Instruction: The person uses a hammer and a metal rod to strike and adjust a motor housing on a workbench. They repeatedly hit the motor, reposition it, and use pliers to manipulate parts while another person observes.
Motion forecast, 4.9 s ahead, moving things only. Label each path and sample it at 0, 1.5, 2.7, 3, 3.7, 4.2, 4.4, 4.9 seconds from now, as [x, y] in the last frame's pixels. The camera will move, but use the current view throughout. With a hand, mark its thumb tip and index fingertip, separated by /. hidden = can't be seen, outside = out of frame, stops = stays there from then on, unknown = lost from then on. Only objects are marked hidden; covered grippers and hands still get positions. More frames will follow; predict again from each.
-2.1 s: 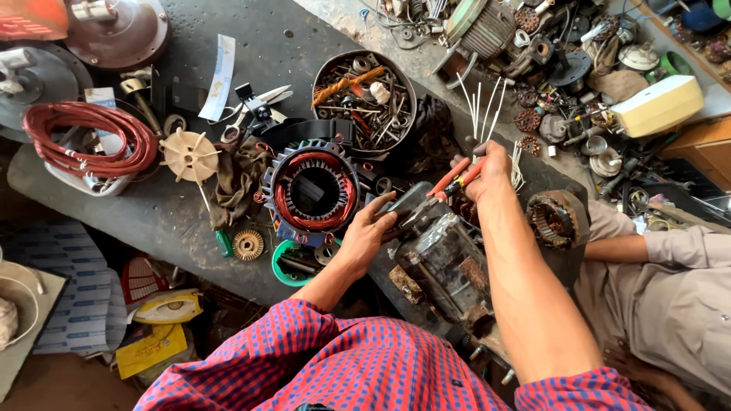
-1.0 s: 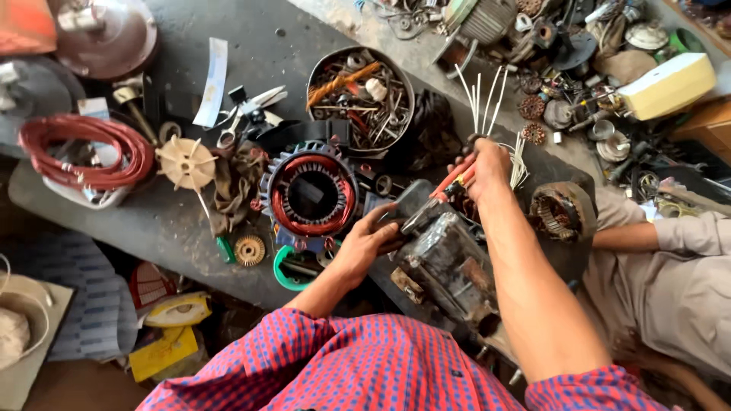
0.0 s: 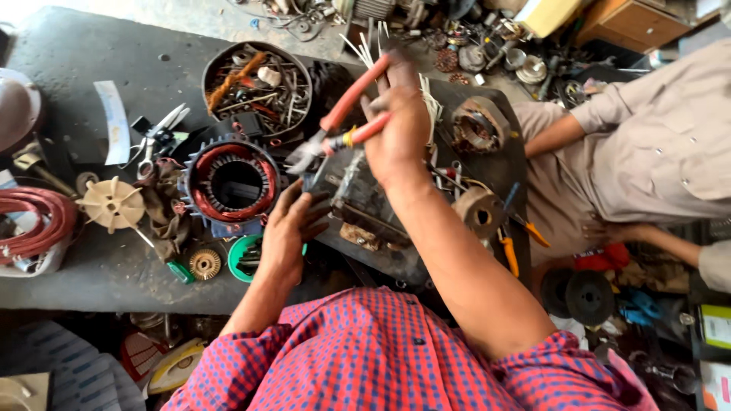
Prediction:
red-handled pliers: [340, 128] [497, 267] [508, 261] [521, 257] [508, 268] [496, 278] stops
blue T-handle socket wrench: [482, 190] [482, 190] [482, 190] [482, 190] [482, 190] [479, 180] [504, 196] [529, 284]
left hand: [305, 200]/[304, 182] [474, 233]/[449, 187] [465, 272]/[477, 246] [427, 334]/[440, 338] [450, 321]/[440, 290] [441, 325]/[442, 298] [443, 326]/[446, 302] [468, 309]/[469, 273]
right hand: [386, 100]/[392, 51] [527, 268]/[529, 267] [532, 259]/[532, 254] [555, 263]/[557, 259] [509, 253]/[518, 245] [514, 208]/[503, 197] [535, 225]/[535, 210] [553, 313]/[563, 322]

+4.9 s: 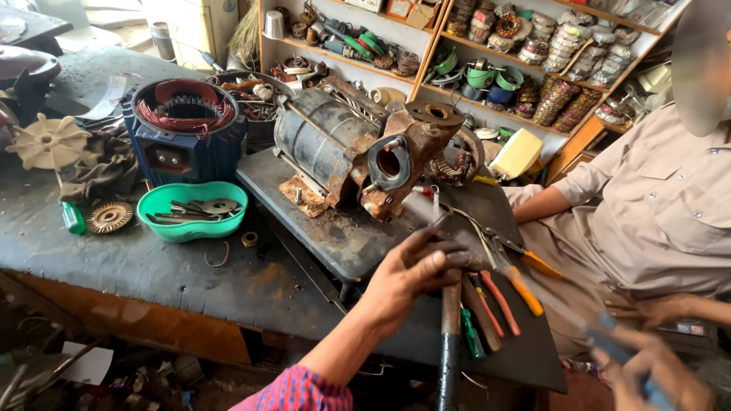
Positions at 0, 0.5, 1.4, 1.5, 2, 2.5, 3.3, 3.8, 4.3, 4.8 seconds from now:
blue T-handle socket wrench: [537, 291] [505, 295] [505, 288] [508, 285] [503, 291] [512, 284] [521, 258] stops
left hand: [439, 256]/[441, 227] [437, 229]/[447, 201] [430, 228]/[446, 214] [430, 228]/[445, 215] [428, 227]/[443, 216] [429, 228]/[447, 221] [460, 205]/[468, 186] [454, 200]/[462, 182] [456, 197]/[466, 186] [457, 195]/[467, 188]
right hand: [589, 347]/[609, 359] [584, 375]/[601, 383] [619, 353]/[623, 344] [619, 361]/[624, 348] [626, 365]/[628, 346] [633, 374]/[628, 350] [587, 366]/[586, 340] [621, 325]/[624, 313] [605, 338]/[633, 320] [631, 334]/[639, 315]

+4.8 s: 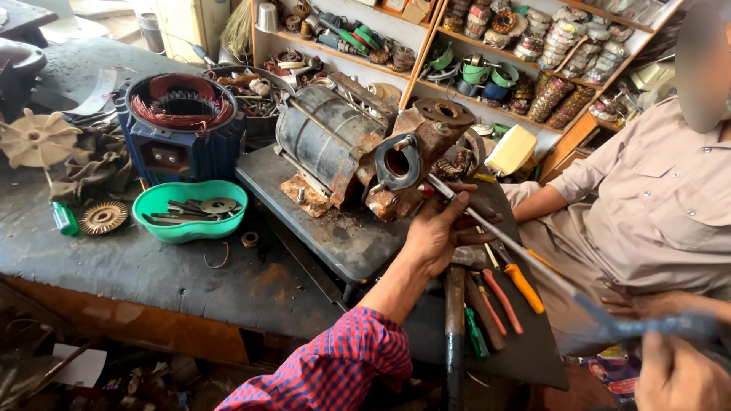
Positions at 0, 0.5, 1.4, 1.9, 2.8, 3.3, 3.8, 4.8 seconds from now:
left hand: [461, 196]/[471, 188] [462, 197]/[472, 188] [459, 197]/[467, 186] [458, 195]/[468, 186] [456, 202]/[464, 194] [460, 207]/[467, 185] [458, 205]/[466, 178] [411, 306]/[407, 260]
right hand: [630, 331]/[638, 313] [628, 346]/[654, 321] [634, 312]/[611, 325] [619, 333]/[631, 298] [606, 331]/[573, 337] [589, 328]/[596, 306] [599, 314]/[590, 286] [579, 305]/[582, 299]

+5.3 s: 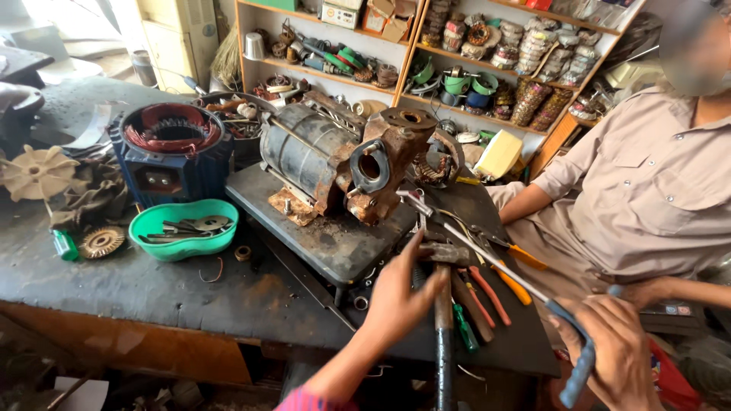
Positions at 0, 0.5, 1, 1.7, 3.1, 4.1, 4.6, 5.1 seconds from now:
blue T-handle socket wrench: [497, 263] [498, 248] [499, 244] [503, 237] [499, 245] [502, 246] [499, 254] [461, 284]
left hand: [443, 277]/[418, 232] [435, 206]/[437, 191] [438, 209]/[438, 188] [385, 285]/[385, 234] [434, 224]/[437, 206] [381, 267]/[379, 231] [401, 272]/[389, 230] [419, 291]/[409, 269]
right hand: [554, 318]/[562, 300] [560, 298]/[559, 275] [557, 288]/[555, 269] [559, 268]/[567, 263] [556, 292]/[566, 279] [556, 276]/[570, 279] [554, 295]/[566, 293] [513, 329]/[523, 319]

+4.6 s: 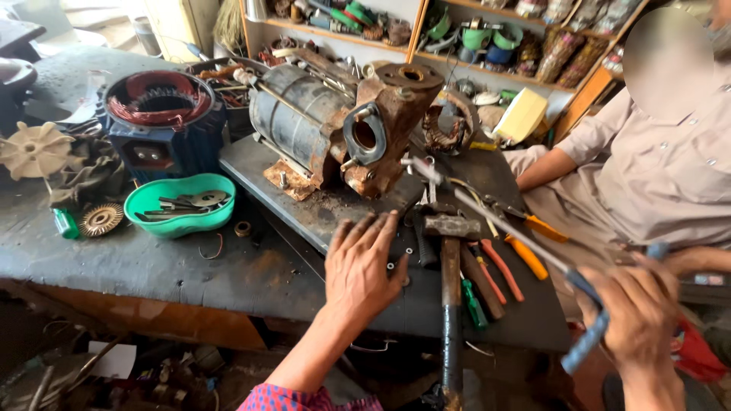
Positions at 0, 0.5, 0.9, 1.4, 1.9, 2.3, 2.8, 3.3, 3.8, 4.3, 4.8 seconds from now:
blue T-handle socket wrench: [512, 232] [469, 265] [469, 264] [468, 263] [466, 265] [466, 265] [465, 272] [465, 277] [465, 272] stops
left hand: [403, 254]/[389, 209] [423, 274]/[411, 251] [421, 273]/[412, 250] [427, 275]/[419, 249] [427, 230]/[441, 225] [424, 232]/[439, 222] [420, 231]/[435, 222] [421, 233]/[434, 224] [416, 232]/[431, 213] [414, 227]/[429, 209] [367, 276]/[359, 228]
right hand: [572, 276]/[586, 274] [526, 313]/[537, 302] [520, 308]/[532, 297] [517, 308]/[528, 300] [529, 341]/[551, 308] [565, 328]/[564, 323] [568, 338]/[560, 330] [553, 352]/[556, 338] [541, 350]/[545, 346] [530, 337]/[551, 313] [526, 317]/[528, 299]

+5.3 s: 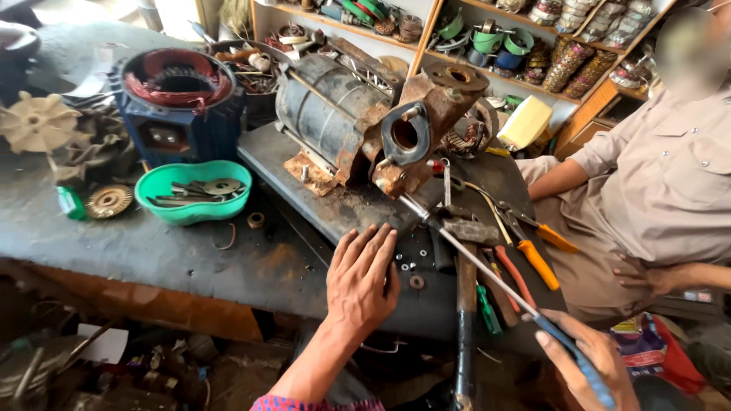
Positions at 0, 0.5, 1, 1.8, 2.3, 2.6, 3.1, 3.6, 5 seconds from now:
blue T-handle socket wrench: [489, 274] [490, 282] [490, 266] [487, 268] [496, 274] [499, 263] [512, 263] [506, 259] [511, 279]
left hand: [390, 260]/[391, 227] [423, 263]/[419, 248] [419, 260]/[415, 253] [420, 258]/[416, 249] [439, 256]/[430, 246] [443, 241]/[436, 229] [448, 224]/[450, 195] [436, 202]/[449, 178] [443, 215]/[453, 183]
right hand: [541, 333]/[535, 318] [542, 343]/[546, 321] [548, 316]/[550, 292] [536, 325]/[542, 307] [557, 337]/[567, 320] [561, 331]/[571, 310] [575, 327]/[591, 309] [569, 334]/[561, 320] [570, 350]/[582, 325]

